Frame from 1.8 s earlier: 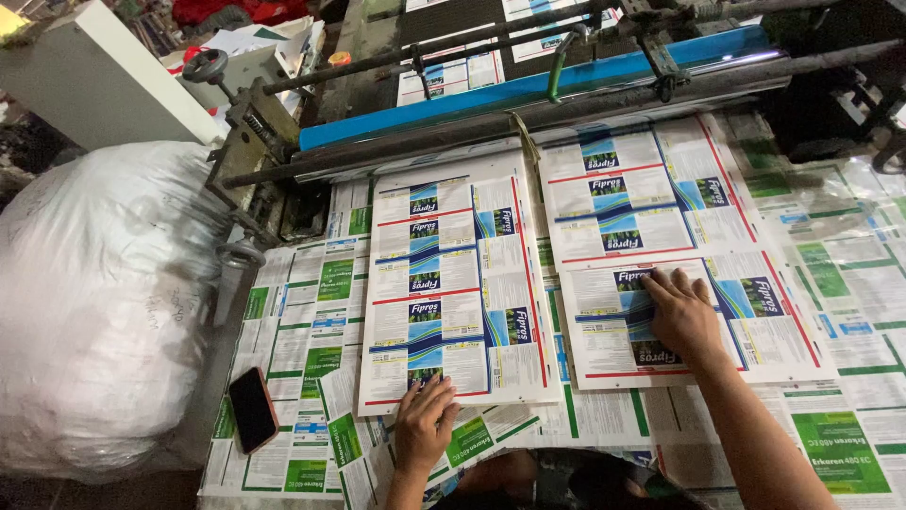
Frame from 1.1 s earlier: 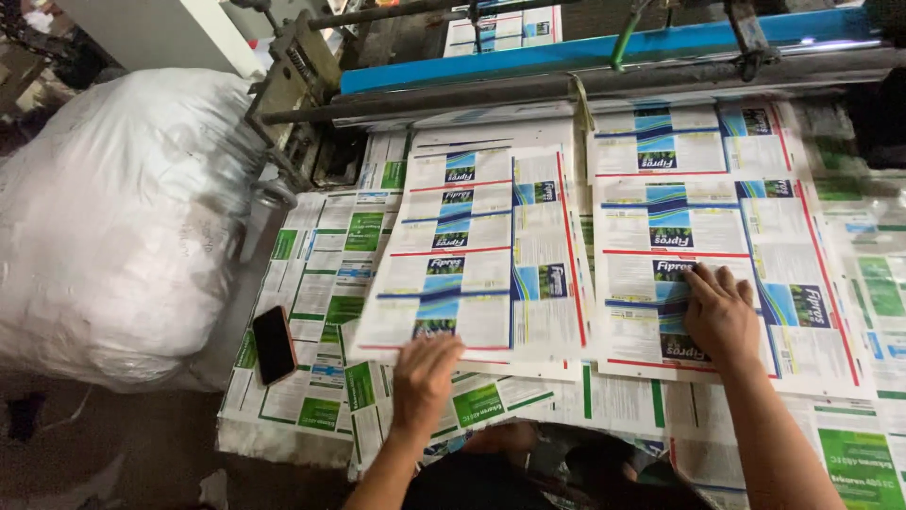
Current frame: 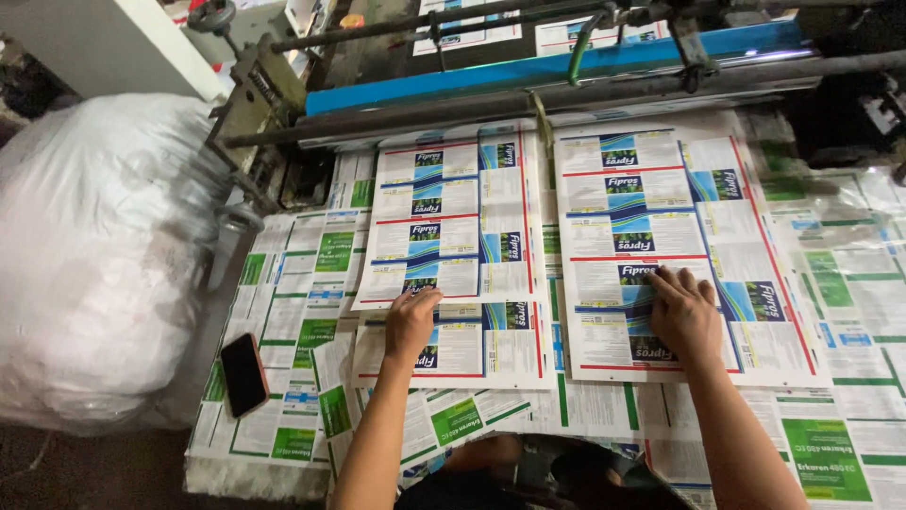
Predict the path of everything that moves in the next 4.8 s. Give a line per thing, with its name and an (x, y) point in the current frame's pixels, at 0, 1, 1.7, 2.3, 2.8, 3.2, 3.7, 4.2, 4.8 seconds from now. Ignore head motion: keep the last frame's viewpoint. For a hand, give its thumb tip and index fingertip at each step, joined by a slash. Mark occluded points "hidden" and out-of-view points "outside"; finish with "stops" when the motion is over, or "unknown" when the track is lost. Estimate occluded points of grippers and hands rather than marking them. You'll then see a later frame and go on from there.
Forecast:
printed Fipros label sheet: (447, 215) (449, 163) (449, 163) hidden hidden hidden hidden hidden hidden
printed Fipros label sheet: (456, 344) (456, 344) (456, 344) (456, 344) (456, 344) (456, 344) (468, 265) (458, 268) (451, 230)
printed Fipros label sheet: (672, 255) (672, 255) (667, 234) (674, 244) (667, 214) (665, 200) (654, 164) (654, 164) hidden
left hand: (430, 299)/(439, 294) (469, 390)/(461, 361) (466, 384)/(459, 361) (464, 381)/(460, 361) (464, 381)/(460, 361) (464, 380)/(459, 361) (454, 360)/(453, 361) (434, 358)/(442, 352) (437, 329)/(447, 323)
right hand: (661, 295)/(652, 274) (650, 392)/(650, 343) (690, 329)/(682, 325) (678, 365)/(655, 350) (663, 326)/(645, 306) (651, 305)/(636, 282) (655, 294)/(645, 271) (650, 291)/(649, 278) (652, 293)/(650, 278)

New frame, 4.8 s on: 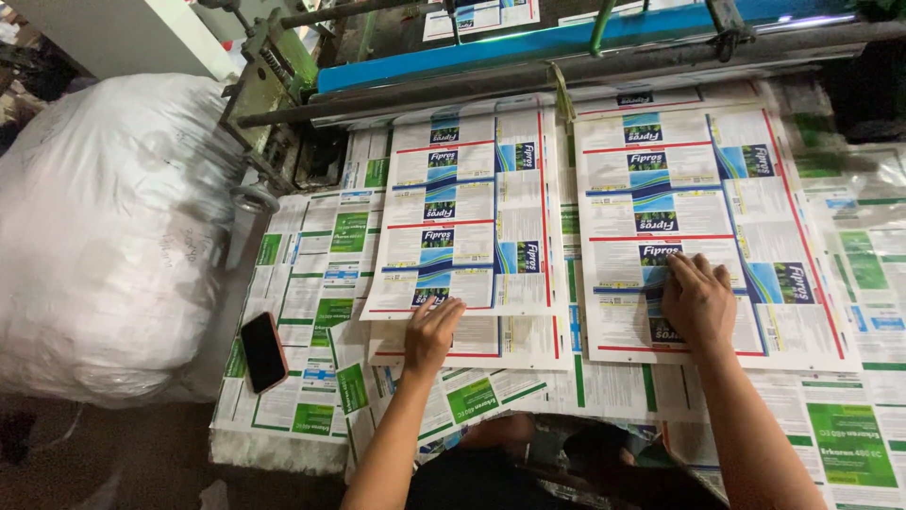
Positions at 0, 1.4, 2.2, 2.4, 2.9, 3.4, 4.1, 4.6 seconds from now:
printed Fipros label sheet: (464, 208) outside hidden hidden hidden hidden hidden hidden
printed Fipros label sheet: (481, 340) (481, 340) (481, 340) (481, 340) (481, 340) (481, 340) (469, 230) (467, 216)
printed Fipros label sheet: (694, 231) (694, 231) (731, 233) (707, 220) (716, 200) (706, 172) (677, 131) (677, 131)
left hand: (452, 310)/(462, 304) (472, 352)/(476, 328) (475, 357)/(472, 351) (478, 352)/(475, 346) (481, 351)/(476, 348) (482, 352)/(477, 351) (458, 324)/(462, 324) (455, 317)/(466, 317)
right hand: (673, 273)/(672, 258) (664, 367)/(663, 315) (716, 348)/(697, 337) (713, 358)/(678, 340) (701, 323)/(671, 303) (682, 294)/(660, 270) (677, 280)/(669, 264) (675, 278)/(668, 264)

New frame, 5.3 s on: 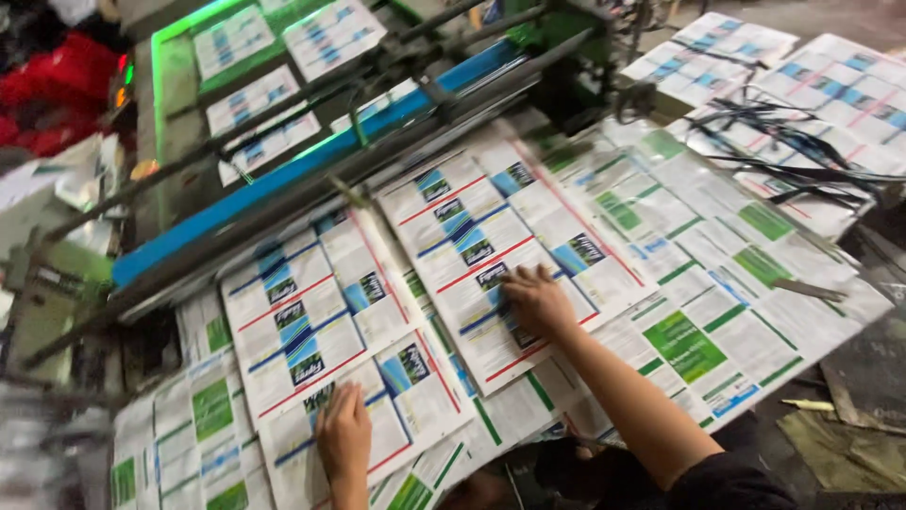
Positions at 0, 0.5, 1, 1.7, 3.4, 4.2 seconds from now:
printed Fipros label sheet: (314, 312) (299, 280) hidden hidden hidden hidden
printed Fipros label sheet: (385, 425) (385, 425) (385, 425) (385, 425) (323, 369) (261, 338)
printed Fipros label sheet: (512, 255) (512, 255) (512, 233) (488, 239) hidden hidden
right hand: (513, 299)/(502, 289) (527, 345)/(512, 318) (542, 335)/(540, 328) (547, 336)/(519, 329) unknown

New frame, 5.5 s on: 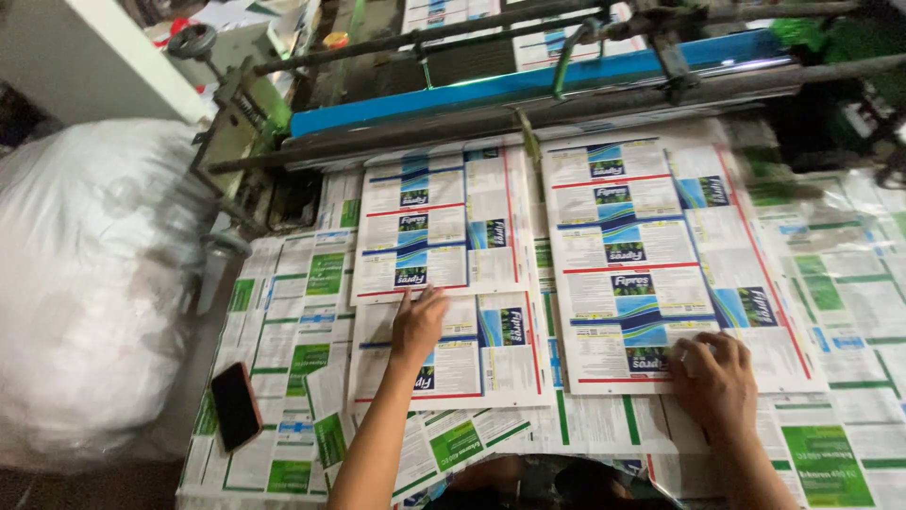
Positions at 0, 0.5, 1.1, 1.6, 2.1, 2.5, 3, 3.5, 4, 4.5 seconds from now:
printed Fipros label sheet: (442, 215) (456, 201) hidden hidden hidden hidden hidden hidden hidden hidden
printed Fipros label sheet: (460, 350) (460, 350) (460, 350) (460, 350) (460, 350) (460, 350) (460, 350) (459, 279) (447, 265) (451, 233)
printed Fipros label sheet: (665, 262) (665, 262) (677, 253) (674, 252) (660, 231) (660, 216) (670, 199) (645, 176) (645, 176) hidden
left hand: (437, 305)/(446, 298) (442, 400)/(438, 364) (454, 434)/(448, 392) (471, 396)/(466, 370) (464, 395)/(463, 374) (465, 395)/(463, 374) (456, 393)/(459, 376) (426, 371)/(437, 364) (439, 367)/(451, 366) (431, 316)/(445, 307)
right hand: (673, 365)/(681, 344) (653, 398)/(665, 357) (664, 365)/(642, 359) (682, 374)/(655, 359) (670, 353)/(647, 333) (663, 330)/(642, 307) (664, 320)/(650, 281) (650, 315)/(646, 307) (652, 310)/(648, 302) (655, 306)/(649, 299)

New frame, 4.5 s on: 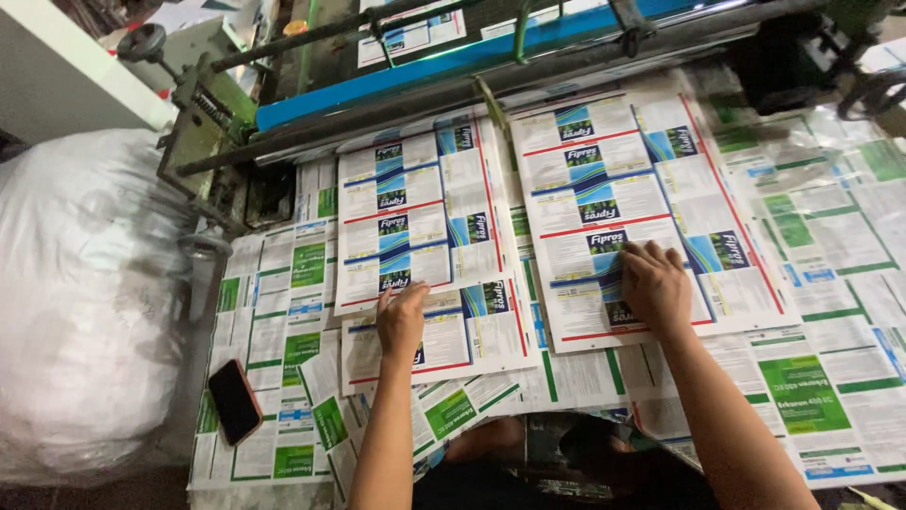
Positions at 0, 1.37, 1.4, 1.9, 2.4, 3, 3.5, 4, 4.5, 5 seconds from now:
printed Fipros label sheet: (420, 213) (414, 159) (414, 159) hidden hidden hidden hidden hidden hidden hidden
printed Fipros label sheet: (450, 337) (450, 337) (450, 337) (450, 337) (450, 337) (430, 253) (425, 251) (419, 219) (416, 197) (405, 164)
printed Fipros label sheet: (640, 220) (695, 199) (696, 199) (647, 187) (625, 169) (569, 137) (569, 137) (569, 137) hidden hidden
left hand: (414, 297)/(427, 287) (445, 361)/(443, 352) (446, 362)/(442, 354) (442, 356)/(439, 358) (446, 362)/(443, 363) (435, 354)/(435, 354) (432, 354)/(441, 347) (423, 305)/(435, 299) (437, 295)/(440, 291) (449, 359)/(440, 338)
right hand: (627, 260)/(622, 254) (649, 308)/(650, 311) (653, 308)/(652, 312) (654, 329)/(627, 316) (641, 285)/(617, 268) (629, 274)/(620, 254) (628, 263)/(625, 255) (628, 261)/(625, 250) (629, 262)/(625, 257) (631, 285)/(631, 268)

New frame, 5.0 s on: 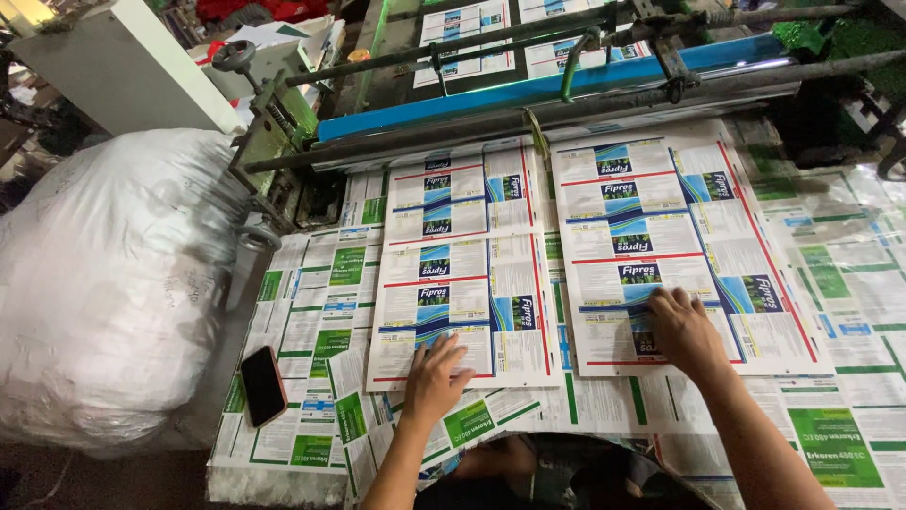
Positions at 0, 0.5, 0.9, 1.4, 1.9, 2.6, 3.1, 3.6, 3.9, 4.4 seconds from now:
printed Fipros label sheet: (464, 309) (464, 309) (464, 309) (464, 309) (464, 309) (507, 253) (521, 255) (464, 254) (419, 246) (447, 218)
printed Fipros label sheet: (672, 255) (672, 255) (651, 211) (660, 217) (659, 193) (670, 155) (670, 155) hidden hidden hidden
left hand: (470, 370)/(463, 349) (481, 385)/(463, 351) (465, 376)/(465, 367) (463, 377)/(463, 371) (464, 376)/(464, 372) (450, 371)/(458, 358) (437, 353)/(448, 343) (446, 350)/(459, 345) (443, 336)/(454, 327) (436, 318)/(449, 308)
right hand: (654, 319)/(656, 303) (657, 374)/(650, 344) (686, 312)/(677, 303) (674, 340)/(647, 323) (654, 299)/(632, 279) (652, 298)/(642, 283) (651, 295)/(642, 285) stops

